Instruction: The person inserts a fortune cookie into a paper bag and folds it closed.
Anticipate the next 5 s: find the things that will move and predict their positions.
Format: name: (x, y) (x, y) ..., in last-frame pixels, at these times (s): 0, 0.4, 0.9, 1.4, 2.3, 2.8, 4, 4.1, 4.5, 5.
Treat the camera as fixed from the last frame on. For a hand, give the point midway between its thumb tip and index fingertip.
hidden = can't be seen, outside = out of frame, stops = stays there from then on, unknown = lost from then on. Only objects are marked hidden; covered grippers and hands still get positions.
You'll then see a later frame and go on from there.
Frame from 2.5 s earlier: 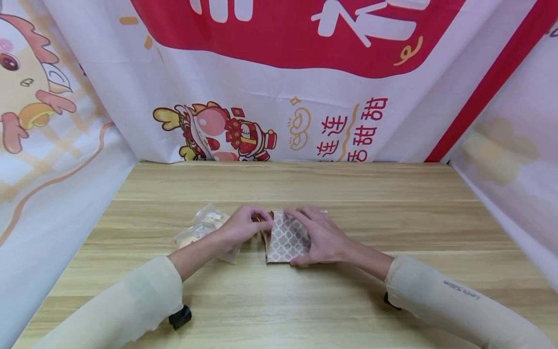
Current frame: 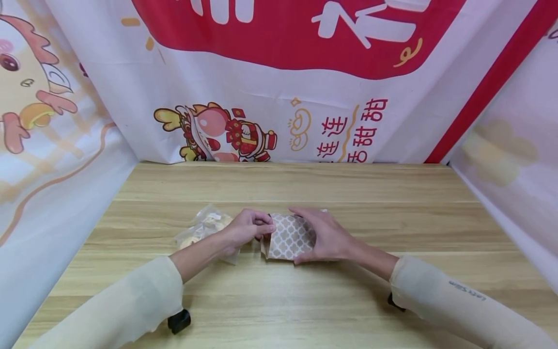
left hand: (271, 228) (271, 227) (270, 234) (270, 234) (260, 230) (240, 221) (252, 242) (245, 232) (220, 216) (221, 220)

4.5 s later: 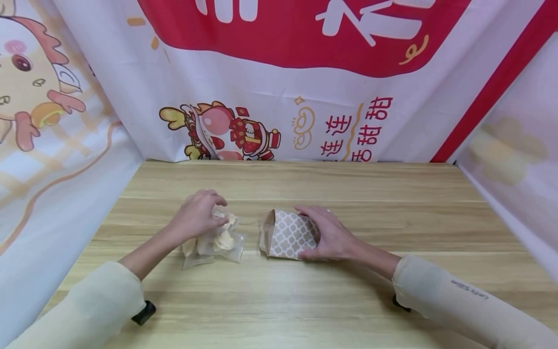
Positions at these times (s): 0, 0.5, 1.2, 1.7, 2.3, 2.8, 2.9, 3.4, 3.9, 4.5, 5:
wrapped fortune cookie: (224, 219) (224, 218) (223, 216) (222, 214) (230, 208) (236, 205) (239, 206) (252, 217) (258, 223) (260, 231) (263, 233)
left hand: (224, 214) (225, 218) (221, 216) (218, 213) (228, 207) (234, 204) (236, 206) (249, 220) (253, 225) (255, 230) (261, 236)

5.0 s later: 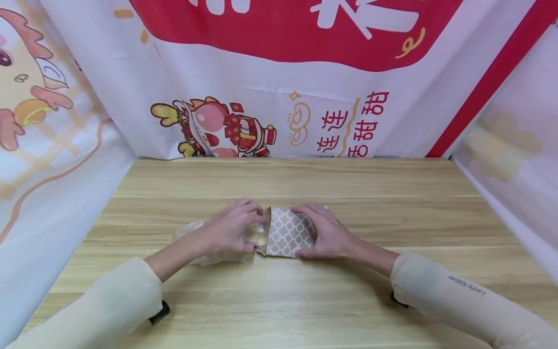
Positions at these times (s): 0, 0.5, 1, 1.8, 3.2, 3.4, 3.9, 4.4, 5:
left hand: (257, 235) (264, 235) (256, 232) (264, 231) (266, 232) (263, 230) (241, 229) (232, 241) (231, 228)

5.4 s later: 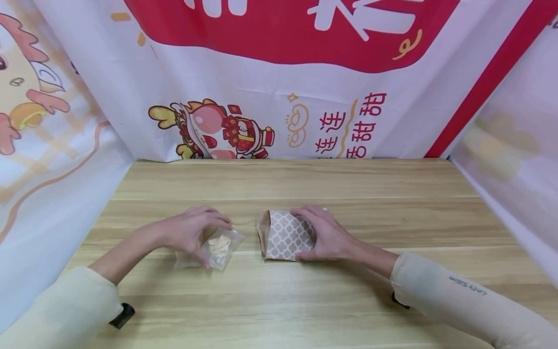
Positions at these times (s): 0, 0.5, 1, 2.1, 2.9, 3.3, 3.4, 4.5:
wrapped fortune cookie: (220, 246) (219, 246) (222, 240) (250, 224) (253, 226) (253, 233) (254, 234) (261, 238)
left hand: (220, 247) (215, 248) (220, 241) (244, 226) (246, 228) (246, 234) (247, 234) (259, 236)

